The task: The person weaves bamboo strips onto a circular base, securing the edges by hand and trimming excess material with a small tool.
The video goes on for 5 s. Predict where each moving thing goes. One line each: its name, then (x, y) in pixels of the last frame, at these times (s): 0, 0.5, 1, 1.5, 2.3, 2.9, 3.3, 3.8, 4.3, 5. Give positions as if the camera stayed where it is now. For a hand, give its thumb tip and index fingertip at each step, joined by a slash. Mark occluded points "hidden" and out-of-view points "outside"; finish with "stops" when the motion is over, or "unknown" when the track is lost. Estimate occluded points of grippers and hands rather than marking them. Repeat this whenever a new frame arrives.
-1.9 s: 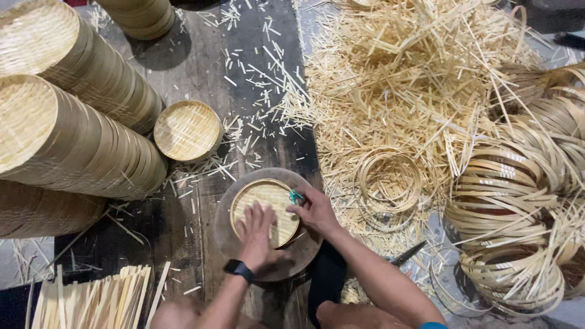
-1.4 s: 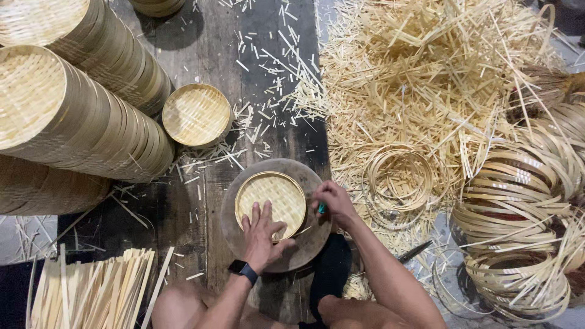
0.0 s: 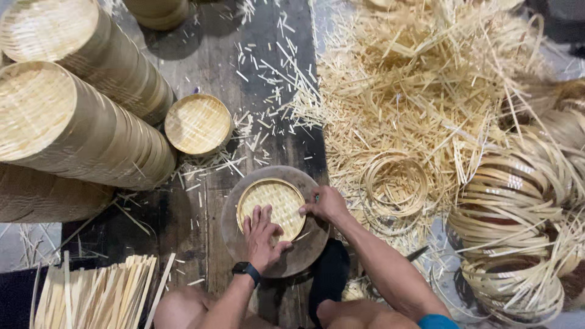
round woven bamboo tray: (271, 211) (313, 165) hidden hidden hidden hidden hidden hidden hidden hidden
round woven bamboo tray: (197, 124) (197, 124) (203, 130) (208, 147) (286, 198) (286, 198) (272, 200) (273, 216) stops
small green clip: hidden hidden (378, 186) (373, 202) (424, 206) (434, 216) (354, 189) hidden hidden (277, 174)
curved bamboo rim strip: hidden hidden hidden hidden hidden hidden (350, 256) (276, 251) stops
left hand: (289, 243)/(279, 234) (231, 183)/(223, 174) (215, 164)/(218, 159) (228, 177)/(227, 174) (314, 240)/(312, 230) (296, 208)/(291, 203) (245, 184)/(237, 175) (262, 190)/(260, 182) (259, 186)/(263, 180) (262, 194)/(267, 185)
right hand: (302, 212)/(317, 204) (348, 152)/(349, 155) (363, 178)/(361, 182) (360, 197)/(359, 202) (409, 199)/(425, 203) (429, 208)/(433, 209) (335, 187)/(337, 187) (276, 183)/(284, 180) (278, 180)/(283, 179) (279, 179)/(280, 172)

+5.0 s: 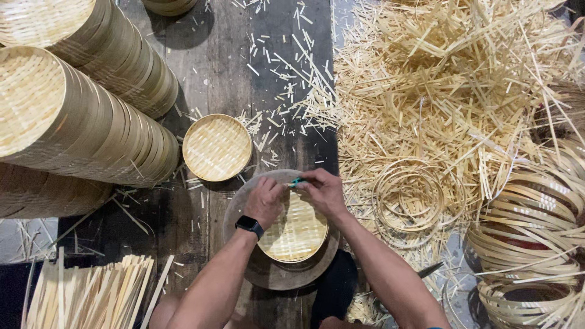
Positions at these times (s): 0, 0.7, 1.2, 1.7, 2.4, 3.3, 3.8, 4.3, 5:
round woven bamboo tray: (292, 227) (290, 217) (289, 217) (286, 213) (288, 210) (288, 210) (289, 215) stops
small green clip: (297, 181) (259, 192) stops
curved bamboo rim strip: (292, 262) (325, 206) (325, 207) (321, 201) (321, 197) (322, 199) (277, 184) (274, 189) (291, 182)
left hand: (278, 198)/(283, 188) (272, 256)/(267, 247) (274, 252)/(273, 246) (276, 247)/(274, 239) (279, 247)/(273, 240) (281, 248)/(278, 243) (290, 258)/(278, 251) stops
right hand: (298, 184)/(300, 176) (299, 259)/(305, 250) (313, 251)/(305, 249) (303, 261)/(301, 244) (308, 246)/(303, 243) (299, 256)/(300, 244) (290, 193)/(293, 181) (276, 193)/(287, 186) (309, 190)/(320, 194)

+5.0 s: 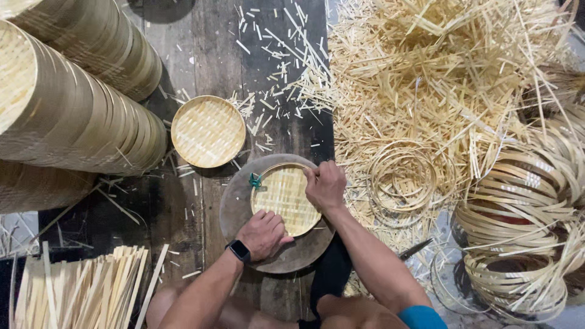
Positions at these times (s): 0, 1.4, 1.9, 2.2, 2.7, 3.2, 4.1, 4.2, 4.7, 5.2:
round woven bamboo tray: (286, 200) (285, 194) (288, 196) (286, 192) (286, 193) (287, 192) (282, 191) (282, 190) (283, 193) (284, 188)
left hand: (291, 239)/(277, 233) (284, 235)/(277, 230) (284, 234)/(281, 228) (284, 231)/(284, 224) (285, 233)/(283, 226) (285, 235)/(282, 224) (282, 229)/(278, 227) (282, 227)/(279, 226) (285, 227)/(283, 224) (290, 232)/(289, 223)
right hand: (305, 172)/(316, 176) (295, 236)/(293, 230) (297, 233)/(294, 230) (299, 230)/(293, 226) (298, 231)/(295, 227) (293, 233)/(297, 224) (297, 229)/(290, 225) (295, 228)/(292, 226) (295, 233)/(303, 220) (313, 222)/(307, 215)

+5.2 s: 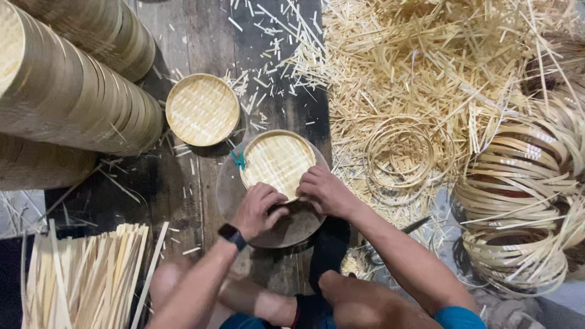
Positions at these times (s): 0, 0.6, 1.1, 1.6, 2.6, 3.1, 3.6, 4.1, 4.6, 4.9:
round woven bamboo tray: (278, 166) (278, 181) (271, 183) (271, 182) (276, 199) (282, 228) (293, 236) (313, 231) hidden hidden
small green clip: (239, 159) (239, 159) (239, 159) (239, 159) (239, 159) (288, 209) (325, 185) (402, 175) (457, 168) hidden
left hand: (284, 210)/(283, 201) (279, 217)/(272, 210) (243, 197)/(234, 196) (245, 198)/(236, 196) (255, 210)/(260, 195) (275, 209)/(276, 194) (272, 205)/(276, 200) (274, 197)/(273, 188) (181, 136)/(176, 138) (170, 127)/(166, 126)
right hand: (307, 200)/(301, 193) (300, 215)/(302, 206) (302, 188)/(313, 191) (301, 185)/(308, 177) (296, 205)/(288, 191) (287, 227)/(276, 192) (316, 191)/(312, 188) (316, 194)/(314, 197) (450, 151)/(444, 155) (431, 176)/(438, 180)

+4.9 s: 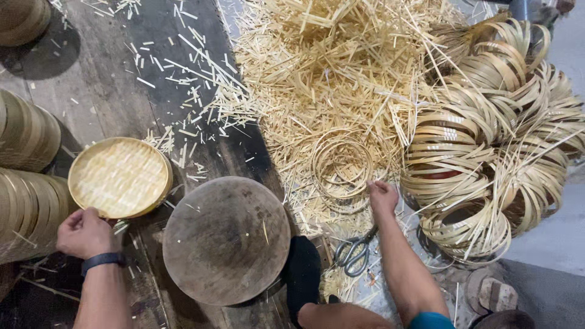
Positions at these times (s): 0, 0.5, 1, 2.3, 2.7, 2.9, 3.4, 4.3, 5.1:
round woven bamboo tray: (119, 177) (234, 238) (231, 241) (235, 242) (236, 244) (230, 246) (239, 259) (232, 240) (230, 233)
small green clip: hidden hidden hidden (232, 203) (219, 204) (216, 207) (177, 231) stops
curved bamboo rim strip: hidden hidden (273, 278) (253, 275) (254, 277) (249, 277) (264, 220) (261, 208) (258, 201)
left hand: (91, 209)/(85, 209) (196, 254)/(192, 251) (189, 231)/(180, 223) (217, 220)/(219, 208) (217, 221)/(220, 208) (217, 219)/(217, 205) (228, 304)/(219, 283) (233, 280)/(227, 276) (238, 273)/(230, 269)
right hand: (368, 178)/(375, 179) (367, 156)/(371, 156) (267, 205)/(265, 201) (237, 204)/(232, 197) (228, 206)/(228, 197) (235, 226)/(227, 200) (267, 283)/(276, 269) (269, 264)/(265, 263) (262, 272)/(257, 265)

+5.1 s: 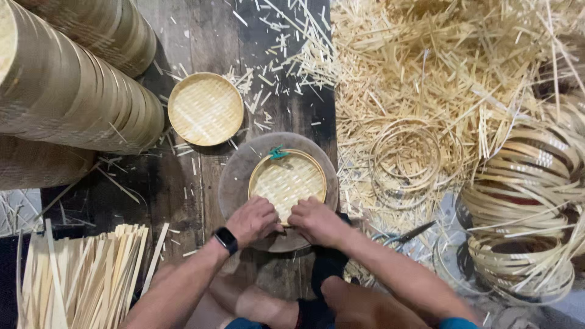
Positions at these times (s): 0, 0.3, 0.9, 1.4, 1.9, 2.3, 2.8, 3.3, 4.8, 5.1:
small green clip: (277, 154) (277, 154) (277, 154) (277, 154) (277, 154) (277, 154) (277, 154) (277, 154) (222, 170) (228, 160)
curved bamboo rim strip: (318, 167) (313, 163) (309, 159) (311, 159) (312, 160) (263, 159) (260, 162) (261, 162) (305, 157) (306, 157)
right hand: (301, 236)/(299, 227) (315, 220)/(315, 219) (295, 226)/(300, 222) (295, 222)/(300, 219) (300, 228)/(300, 223) (278, 161)/(276, 152) (266, 157)/(282, 152) (260, 165)/(274, 157) (253, 176)/(237, 161) (260, 175)/(251, 159)

